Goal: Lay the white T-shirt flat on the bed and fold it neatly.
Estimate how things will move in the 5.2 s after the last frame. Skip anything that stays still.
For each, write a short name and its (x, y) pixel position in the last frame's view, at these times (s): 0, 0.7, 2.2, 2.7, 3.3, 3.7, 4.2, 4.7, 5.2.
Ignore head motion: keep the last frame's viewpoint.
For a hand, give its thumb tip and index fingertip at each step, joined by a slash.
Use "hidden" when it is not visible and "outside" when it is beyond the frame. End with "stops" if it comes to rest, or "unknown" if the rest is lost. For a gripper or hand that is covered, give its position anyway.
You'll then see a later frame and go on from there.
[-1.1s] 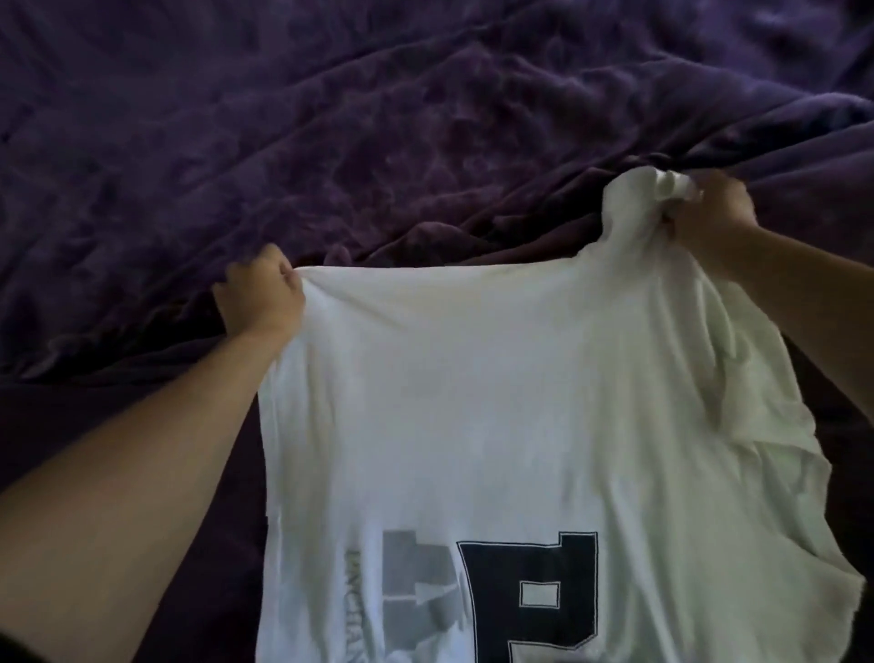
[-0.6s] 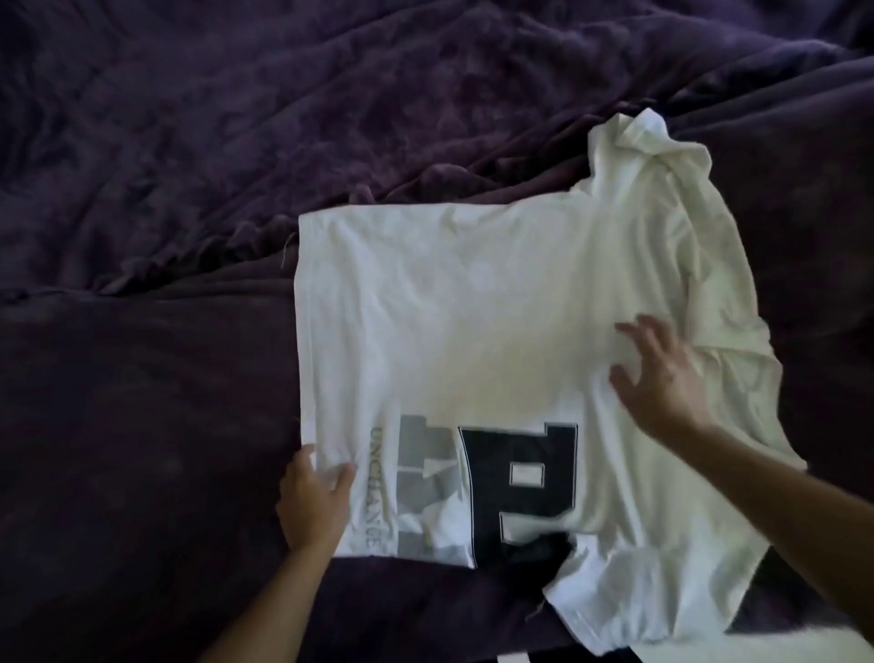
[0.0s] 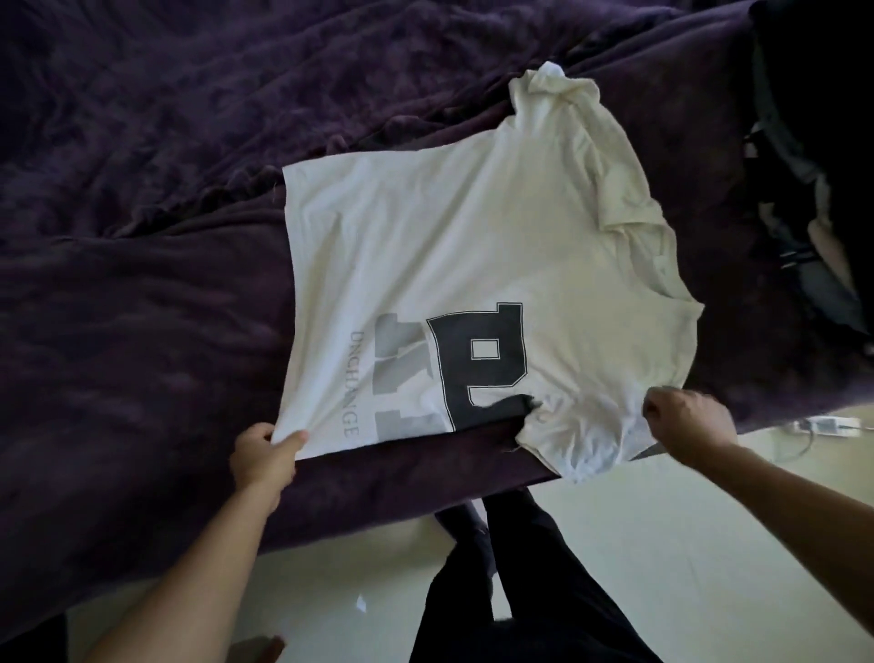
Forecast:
white printed T-shirt: (485, 280) (471, 286) (474, 208) (454, 194) (466, 208) (469, 187) (422, 204) (418, 212) (392, 199)
left hand: (299, 435)/(288, 440) (355, 431)/(358, 421) (388, 238)/(382, 209) (472, 186)/(480, 166) (516, 227)/(545, 187) (509, 157)/(509, 105) (398, 242)/(391, 228) (446, 266)/(451, 242) (375, 253)/(376, 245)
right hand: (654, 410)/(655, 415) (607, 456)/(608, 450) (562, 86)/(562, 75) (605, 211)/(627, 212) (671, 148)/(672, 173) (609, 153)/(603, 128) (473, 150)/(474, 142) (484, 144)/(506, 113) (420, 142)/(447, 132)

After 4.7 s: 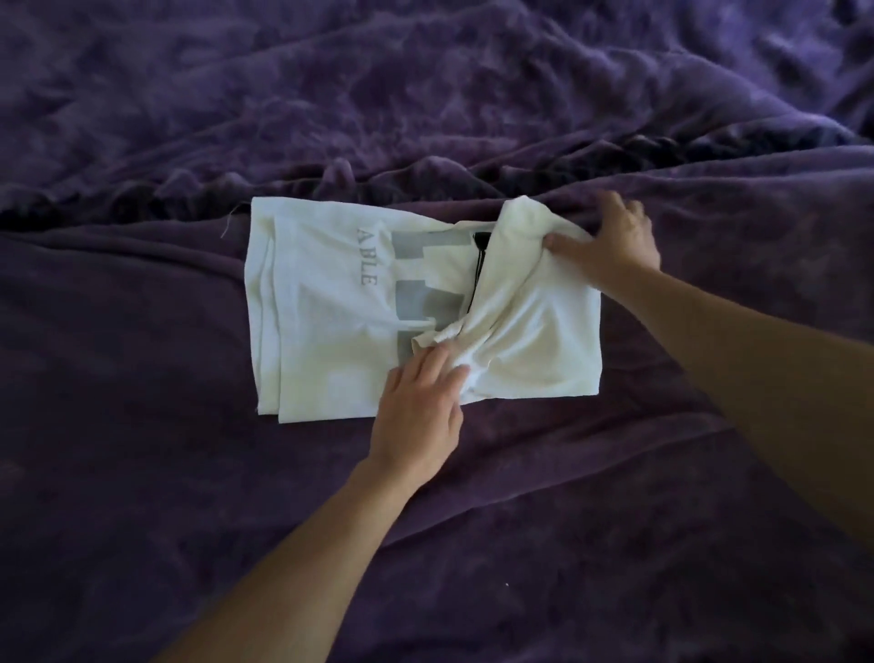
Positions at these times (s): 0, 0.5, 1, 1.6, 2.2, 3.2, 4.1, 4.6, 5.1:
white printed T-shirt: (430, 308) (396, 307) (323, 314) (349, 311) (334, 332) (380, 371) hidden outside outside
left hand: (450, 404)/(466, 368) (351, 374)/(356, 356) (258, 396)/(260, 366) (333, 254)/(304, 168) (253, 317)/(271, 310) (324, 312)/(311, 289) unknown
right hand: (549, 240)/(589, 202) (464, 245)/(508, 233) (367, 271)/(341, 237) (371, 255)/(394, 187) (417, 317)/(411, 294) (482, 363)/(475, 349) unknown

